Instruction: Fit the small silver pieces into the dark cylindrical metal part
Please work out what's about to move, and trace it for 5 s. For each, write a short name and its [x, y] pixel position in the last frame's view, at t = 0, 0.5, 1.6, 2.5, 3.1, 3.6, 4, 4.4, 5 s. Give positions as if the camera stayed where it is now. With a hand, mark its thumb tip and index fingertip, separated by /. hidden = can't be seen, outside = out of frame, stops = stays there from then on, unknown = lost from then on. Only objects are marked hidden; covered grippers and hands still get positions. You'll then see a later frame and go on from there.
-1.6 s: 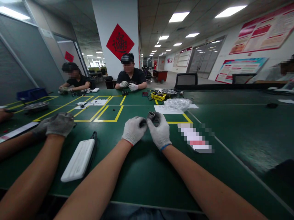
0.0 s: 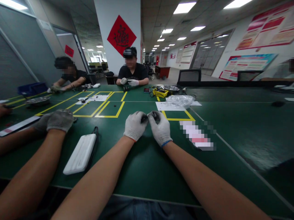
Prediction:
right hand: [149, 115]/[150, 114] [152, 114]/[153, 113] [153, 112]/[154, 109] [146, 117]/[148, 112] [147, 116]/[149, 113] [147, 116]/[149, 113] [151, 115]/[152, 112] [149, 115]/[151, 114] [148, 114]/[149, 114]

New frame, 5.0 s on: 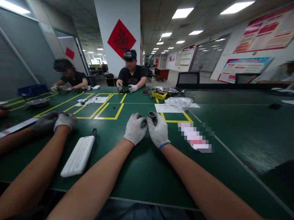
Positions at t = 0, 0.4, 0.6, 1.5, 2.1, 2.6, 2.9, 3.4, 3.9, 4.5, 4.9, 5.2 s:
left hand: [145, 123]/[146, 123] [147, 125]/[148, 125] [147, 127]/[148, 126] [149, 129]/[149, 128] [148, 129]/[148, 129] [147, 129]/[148, 127] [148, 129]/[148, 128] [148, 128]/[147, 128] [147, 127]/[147, 127] stops
right hand: [147, 116]/[148, 115] [149, 116]/[149, 117] [148, 117]/[149, 117] [151, 116]/[151, 116] [149, 116]/[149, 117] [146, 118]/[147, 116] [147, 117]/[149, 114] [147, 118]/[149, 116] [147, 119]/[148, 117] [147, 120]/[146, 123] stops

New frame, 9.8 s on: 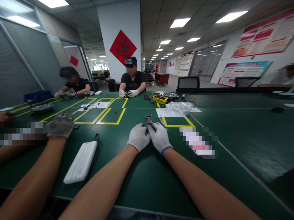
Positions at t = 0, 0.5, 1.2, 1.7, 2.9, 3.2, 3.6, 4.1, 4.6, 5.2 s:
dark cylindrical metal part: [149, 120] [153, 118] [152, 119] [151, 119] [157, 121] [156, 121] [155, 120] [150, 121] stops
right hand: [148, 125]/[146, 129] [151, 123]/[149, 125] [150, 124]/[148, 128] [148, 124]/[147, 125] [153, 118]/[153, 122] [152, 120]/[152, 121] [151, 120]/[150, 121] [148, 122]/[147, 121] stops

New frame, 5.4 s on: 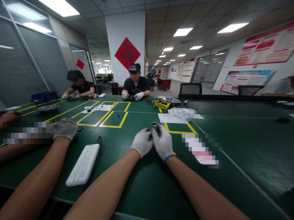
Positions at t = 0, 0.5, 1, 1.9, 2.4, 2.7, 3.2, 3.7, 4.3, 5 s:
left hand: [152, 137]/[153, 139] [152, 137]/[152, 139] [153, 139]/[154, 139] [152, 133]/[152, 136] [152, 132]/[153, 134] [152, 132]/[151, 133] [153, 132]/[152, 133] [152, 131]/[154, 132] [152, 131]/[154, 132] [153, 130]/[154, 129]

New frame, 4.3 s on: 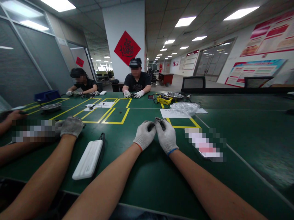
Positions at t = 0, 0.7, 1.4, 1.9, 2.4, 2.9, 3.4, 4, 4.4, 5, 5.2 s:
dark cylindrical metal part: [159, 122] [160, 122] [160, 122] [160, 121] [159, 122] [158, 122] [160, 121] [156, 123] [155, 124] stops
left hand: [154, 126]/[156, 127] [155, 126]/[156, 124] [158, 126]/[157, 125] [157, 126]/[156, 125] [156, 126]/[156, 125] [157, 126]/[156, 125] [151, 120]/[151, 121] [139, 114]/[148, 119] stops
right hand: [156, 121]/[154, 121] [156, 121]/[156, 119] [157, 120]/[155, 122] [156, 120]/[154, 121] [155, 121]/[153, 121] [156, 120]/[153, 123] [158, 118]/[156, 120] [152, 123]/[154, 123] [150, 125]/[152, 123] stops

